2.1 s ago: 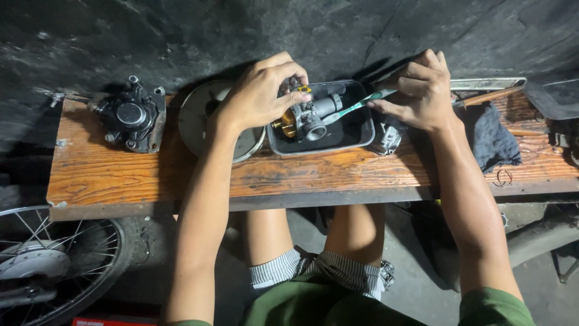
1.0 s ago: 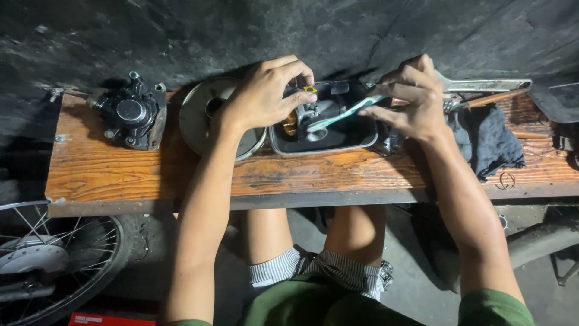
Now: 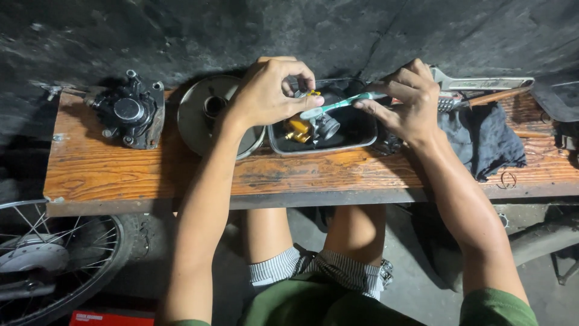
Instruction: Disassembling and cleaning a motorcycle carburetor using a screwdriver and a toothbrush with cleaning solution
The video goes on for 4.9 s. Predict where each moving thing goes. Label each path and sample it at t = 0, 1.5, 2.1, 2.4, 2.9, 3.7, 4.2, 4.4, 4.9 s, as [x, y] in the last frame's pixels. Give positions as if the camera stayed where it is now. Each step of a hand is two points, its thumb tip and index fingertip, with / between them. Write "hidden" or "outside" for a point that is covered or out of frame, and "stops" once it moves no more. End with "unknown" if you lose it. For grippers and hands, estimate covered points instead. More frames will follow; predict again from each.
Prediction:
silver carburetor body with amber floats: [312, 124] [311, 112] [312, 114] [312, 113] [311, 114] [313, 116] [312, 113] [316, 106] [317, 105]
green and white toothbrush: [344, 103] [354, 115] [369, 105] [367, 104] [362, 106] [354, 93] [363, 100] [359, 95] [359, 104]
left hand: [318, 103]/[312, 89] [313, 91]/[306, 81] [311, 82]/[314, 78] [304, 82]/[306, 81] [304, 82]/[304, 79] [304, 80]/[303, 80] [310, 81]/[312, 70] [320, 141]/[336, 78] [311, 136]/[329, 89]
right hand: [355, 105]/[374, 94] [365, 113]/[380, 93] [381, 102]/[394, 82] [379, 103]/[393, 89] [375, 103]/[393, 87] [367, 97]/[385, 76] [375, 101]/[404, 97] [374, 96]/[400, 92] [371, 108]/[385, 86]

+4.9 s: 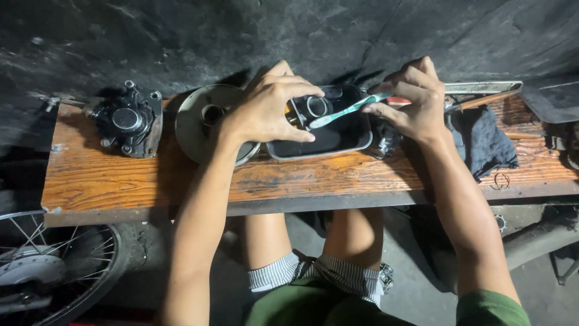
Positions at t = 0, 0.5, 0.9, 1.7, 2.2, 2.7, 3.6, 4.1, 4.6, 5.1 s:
silver carburetor body with amber floats: [309, 110] [318, 119] [312, 119] [316, 116] [316, 119] [317, 118] [306, 122] stops
green and white toothbrush: [351, 109] [359, 116] [362, 98] [361, 120] [359, 118] [358, 119] [350, 111] [350, 113] [348, 108] [351, 105]
left hand: [305, 140]/[321, 94] [309, 157]/[334, 93] [294, 146]/[318, 95] [305, 131]/[320, 81] [310, 135]/[319, 94] [311, 142]/[322, 93] [308, 118]/[311, 90] [300, 117]/[310, 87] stops
right hand: [363, 112]/[376, 90] [372, 118]/[384, 91] [374, 103]/[383, 82] [374, 123]/[381, 101] [373, 119]/[381, 98] [372, 119]/[378, 99] [361, 114]/[370, 93] [362, 116]/[369, 94] [361, 113]/[370, 90] [360, 110]/[370, 91]

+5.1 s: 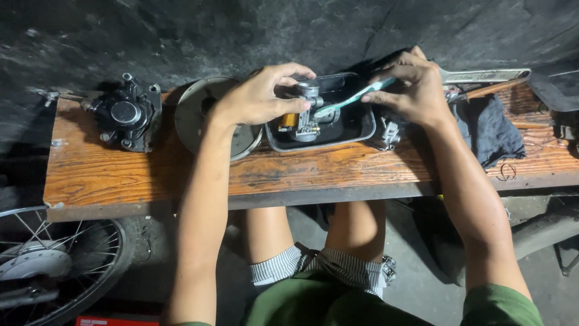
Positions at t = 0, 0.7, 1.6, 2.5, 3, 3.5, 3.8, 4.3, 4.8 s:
green and white toothbrush: [354, 98] [352, 103] [353, 98] [344, 108] [347, 101] [343, 95] [353, 95] [354, 93] [335, 97]
left hand: [305, 110]/[311, 77] [306, 117]/[313, 79] [304, 116]/[311, 77] [303, 116]/[310, 71] [302, 123]/[311, 69] [305, 130]/[313, 74] [305, 128]/[311, 73] [306, 129]/[313, 75] [314, 133]/[316, 79]
right hand: [363, 103]/[373, 83] [361, 108]/[373, 88] [361, 103]/[373, 84] [357, 110]/[368, 86] [358, 103]/[373, 82] [356, 97]/[376, 76] [367, 96]/[387, 72] [366, 97]/[383, 75] [347, 95]/[364, 76]

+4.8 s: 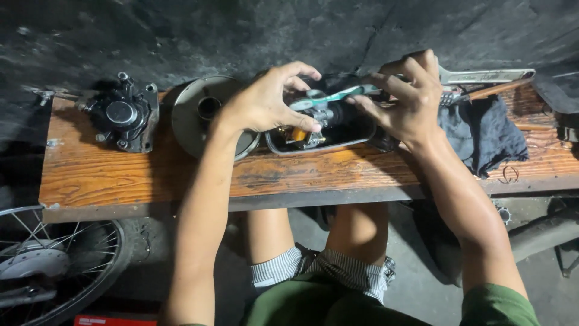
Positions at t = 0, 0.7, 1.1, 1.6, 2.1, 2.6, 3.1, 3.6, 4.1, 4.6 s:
silver carburetor body with amber floats: [314, 119] [307, 116] [305, 113] stops
green and white toothbrush: [337, 96] [362, 88] [359, 92] [355, 94] [352, 97] [355, 95] [349, 105] [360, 110] [364, 110] [358, 111]
left hand: [315, 133]/[317, 78] [299, 125]/[309, 74] [298, 118]/[303, 70] [293, 119]/[298, 69] stops
right hand: [349, 94]/[366, 75] [373, 92]/[385, 74] [371, 95]/[383, 80] [365, 96]/[378, 83] [365, 100]/[375, 80] [366, 100]/[377, 80] [362, 109]/[370, 85] [375, 103]/[387, 91] [377, 106]/[392, 94] [370, 104]/[384, 89]

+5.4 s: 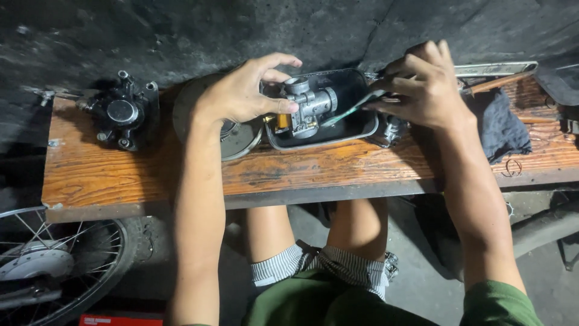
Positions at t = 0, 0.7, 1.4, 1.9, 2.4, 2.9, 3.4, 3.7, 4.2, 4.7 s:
green and white toothbrush: [358, 105] [350, 101] [345, 95] [339, 108] [340, 103] [339, 98] [342, 101] [338, 103] [341, 99] [342, 104]
right hand: [369, 104]/[380, 84] [361, 103]/[375, 84] [355, 101]/[369, 80] [352, 111]/[362, 89] [352, 108]/[364, 86] [349, 105]/[363, 83] [352, 105]/[365, 83] [351, 107]/[364, 85] [353, 103]/[366, 81] [354, 109]/[364, 87]

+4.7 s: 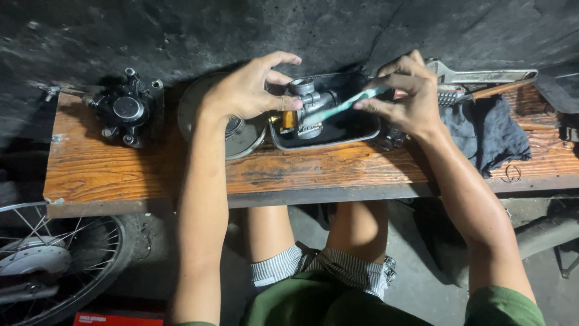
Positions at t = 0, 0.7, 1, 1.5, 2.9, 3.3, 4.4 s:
green and white toothbrush: [345, 105] [350, 106] [339, 121] [339, 124] [364, 111] [353, 98] [360, 93]
right hand: [356, 110]/[366, 89] [360, 109]/[371, 87] [354, 123]/[361, 98] [351, 120]/[368, 99] [378, 109]/[391, 88] [366, 99]/[380, 79] [371, 95]/[385, 74]

